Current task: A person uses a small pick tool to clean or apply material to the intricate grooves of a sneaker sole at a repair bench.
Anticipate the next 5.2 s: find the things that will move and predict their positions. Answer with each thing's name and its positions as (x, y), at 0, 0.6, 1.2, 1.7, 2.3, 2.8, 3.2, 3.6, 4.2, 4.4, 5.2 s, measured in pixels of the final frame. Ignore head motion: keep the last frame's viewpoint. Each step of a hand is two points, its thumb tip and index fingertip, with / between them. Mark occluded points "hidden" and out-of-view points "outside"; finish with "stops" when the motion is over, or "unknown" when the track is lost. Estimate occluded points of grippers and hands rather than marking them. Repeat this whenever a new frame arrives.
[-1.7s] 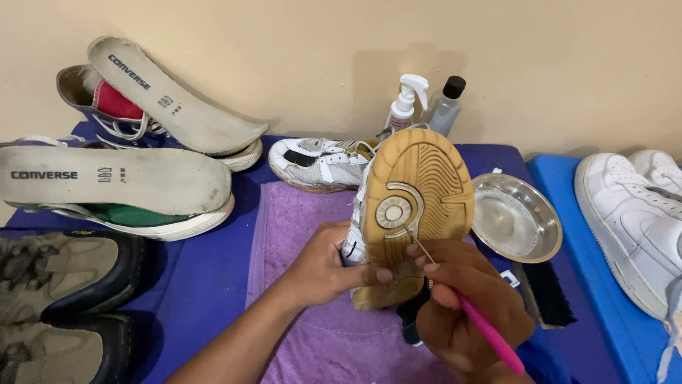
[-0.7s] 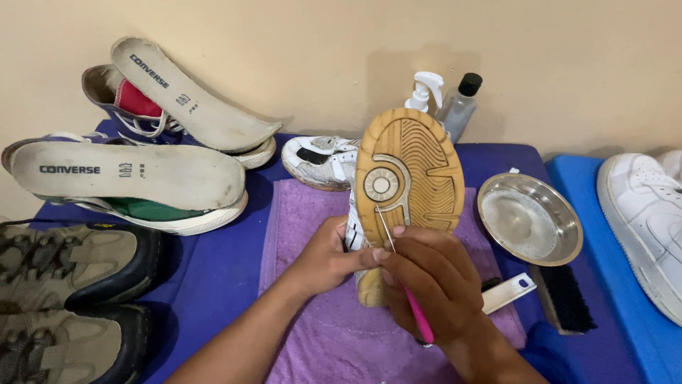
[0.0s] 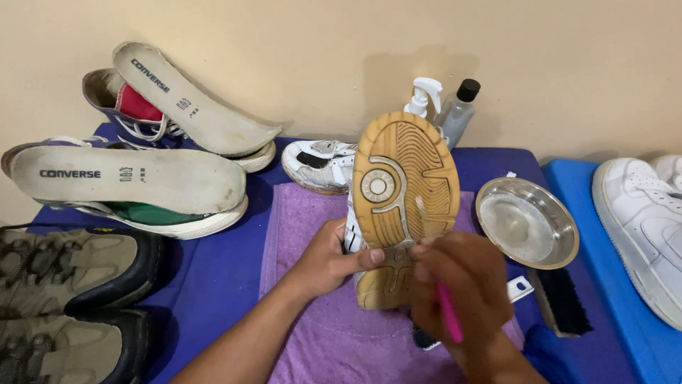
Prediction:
white sneaker with tan gum sole: (403, 208) (406, 214) (405, 217) (407, 218) (408, 218) (408, 220) (411, 215) (406, 205) (363, 198) (368, 190) (373, 203)
pink-handled pick tool: (442, 293) (475, 192) (478, 192) (472, 190) (475, 194) (478, 197) (478, 194) (473, 196) (439, 225) (400, 238) (443, 232)
left hand: (385, 253)/(398, 232) (391, 267)/(394, 243) (387, 275)/(397, 240) (390, 275)/(397, 242) (392, 276)/(401, 238) (393, 278)/(402, 240) (392, 272)/(397, 240) (388, 236)/(383, 237) (367, 221)/(337, 236) (349, 221)/(351, 206) (262, 181)/(320, 172)
right hand: (430, 262)/(424, 253) (447, 201)/(465, 218) (464, 188)/(465, 221) (440, 197)/(454, 239) (437, 205)/(455, 239) (434, 207)/(453, 240) (431, 205)/(452, 234) (451, 204)/(448, 222) (424, 214)/(410, 196) (357, 274)/(405, 180) (428, 228)/(428, 180)

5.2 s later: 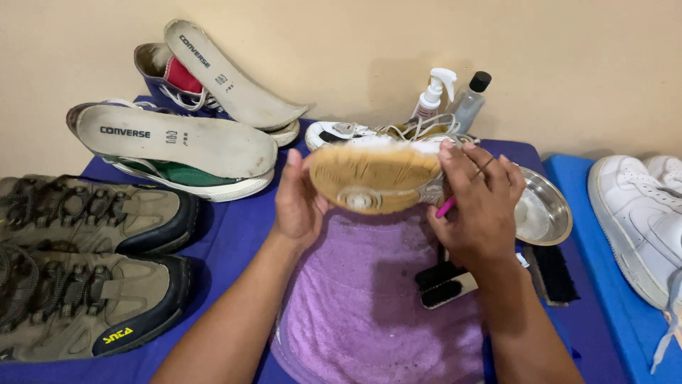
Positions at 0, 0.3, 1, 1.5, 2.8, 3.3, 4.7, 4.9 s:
white sneaker with tan gum sole: (389, 176) (401, 196) (388, 158) (386, 158) (401, 158) stops
pink-handled pick tool: (451, 203) (427, 218) (433, 205) (430, 212) (467, 192) (466, 191) (450, 196) (452, 200)
left hand: (291, 151)/(341, 148) (363, 207)/(371, 185) (353, 181)/(378, 175) (353, 170)/(367, 158) (378, 188)/(384, 167) (378, 190)/(382, 172) (357, 171)/(383, 172) (356, 171)/(382, 173)
right hand: (436, 202)/(442, 152) (426, 201)/(403, 173) (400, 202)/(422, 164) (409, 195)/(411, 182) (433, 187)/(428, 198) (433, 185)/(428, 194) (450, 187)/(445, 184) (440, 192)/(441, 188)

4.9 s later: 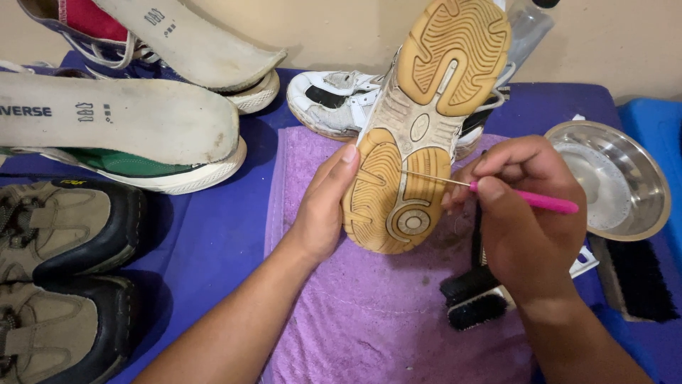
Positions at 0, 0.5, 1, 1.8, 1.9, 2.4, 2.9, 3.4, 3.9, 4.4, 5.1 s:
pink-handled pick tool: (501, 193) (491, 199) (490, 201) (483, 211) (475, 227) (524, 222) (416, 280) (439, 235) (484, 214) (458, 222) (454, 221)
left hand: (354, 149)/(392, 147) (356, 149)/(397, 137) stops
right hand: (481, 180)/(484, 173) (463, 175)/(455, 192) (466, 172)/(458, 185) (458, 184)/(459, 189) (445, 205)/(447, 205) (488, 194)/(472, 215) (388, 290)/(389, 288) (406, 238)/(400, 241) (441, 204)/(445, 205) (417, 214)/(422, 207) (414, 216)/(419, 206)

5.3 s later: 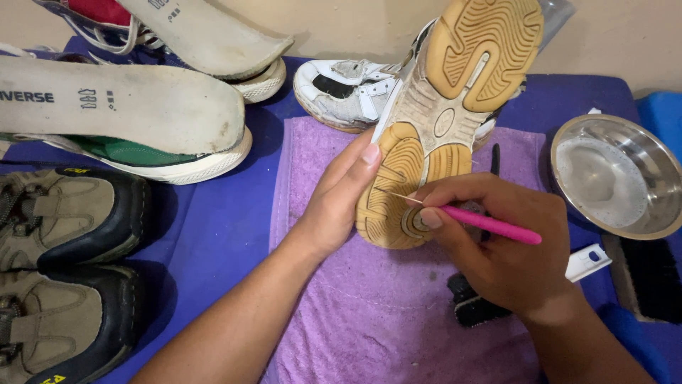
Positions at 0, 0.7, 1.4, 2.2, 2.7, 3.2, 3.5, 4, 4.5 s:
white sneaker with tan gum sole: (444, 122) (445, 121) (445, 121) (438, 119) (434, 117) (427, 116) (433, 109) (430, 110) (424, 112)
pink-handled pick tool: (467, 218) (468, 217) (468, 217) (415, 264) (510, 195) (516, 180) (492, 177) (500, 163) (516, 156)
left hand: (376, 148)/(410, 125) (377, 148)/(410, 126) (378, 148)/(410, 126) (373, 144)/(407, 121) (369, 142)/(406, 124) (362, 146)/(387, 105) (370, 152)/(392, 107) (375, 153)/(395, 102) (374, 144)/(392, 104)
right hand: (425, 212)/(430, 201) (425, 212)/(430, 201) (424, 211)/(428, 201) (399, 283)/(403, 287) (472, 191)/(466, 209) (480, 158)/(495, 141) (430, 181)/(474, 133) (420, 184)/(478, 124) (450, 167)/(496, 120)

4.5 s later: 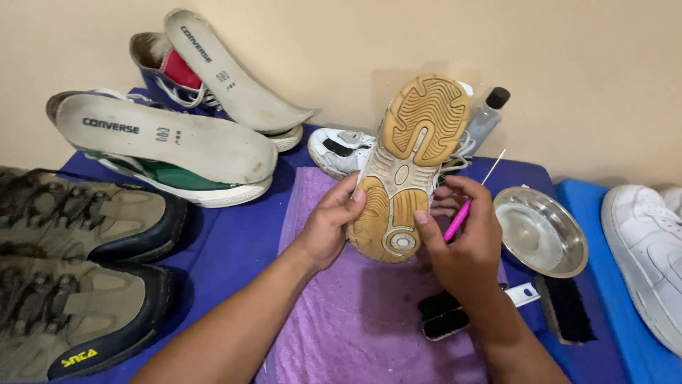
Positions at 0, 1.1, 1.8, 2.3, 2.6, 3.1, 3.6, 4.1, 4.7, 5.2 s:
pink-handled pick tool: (467, 206) (467, 214) (450, 245) (438, 254) (446, 252) (436, 251) (432, 253) (440, 246) (434, 252) (427, 265)
left hand: (369, 189)/(382, 163) (367, 184)/(382, 163) (372, 188)/(385, 165) (375, 188)/(386, 164) (370, 185)/(382, 167) (380, 188)/(383, 173) (388, 207)/(376, 191) (390, 204)/(375, 197) stops
right hand: (422, 211)/(453, 181) (449, 195)/(449, 185) (420, 231)/(415, 225) (410, 241)/(407, 248) (418, 245)/(418, 254) (407, 245)/(412, 253) (404, 251)/(406, 256) (413, 240)/(413, 244) (404, 259)/(405, 260) (407, 282)/(406, 282)

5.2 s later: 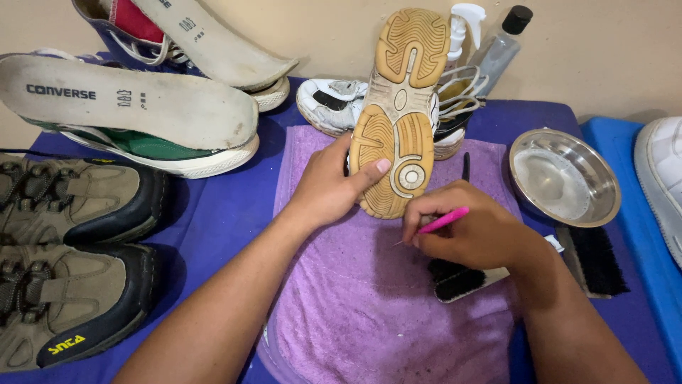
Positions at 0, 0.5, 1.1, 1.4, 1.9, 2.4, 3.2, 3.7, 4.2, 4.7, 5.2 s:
pink-handled pick tool: (435, 224) (462, 194) (451, 206) (450, 205) (446, 213) (441, 219) (453, 203) (452, 209) (447, 208) (457, 201) (454, 208)
right hand: (414, 244)/(413, 244) (411, 201)/(403, 198) (407, 203)/(414, 201) (406, 204)/(413, 200) (404, 206)/(408, 205) stops

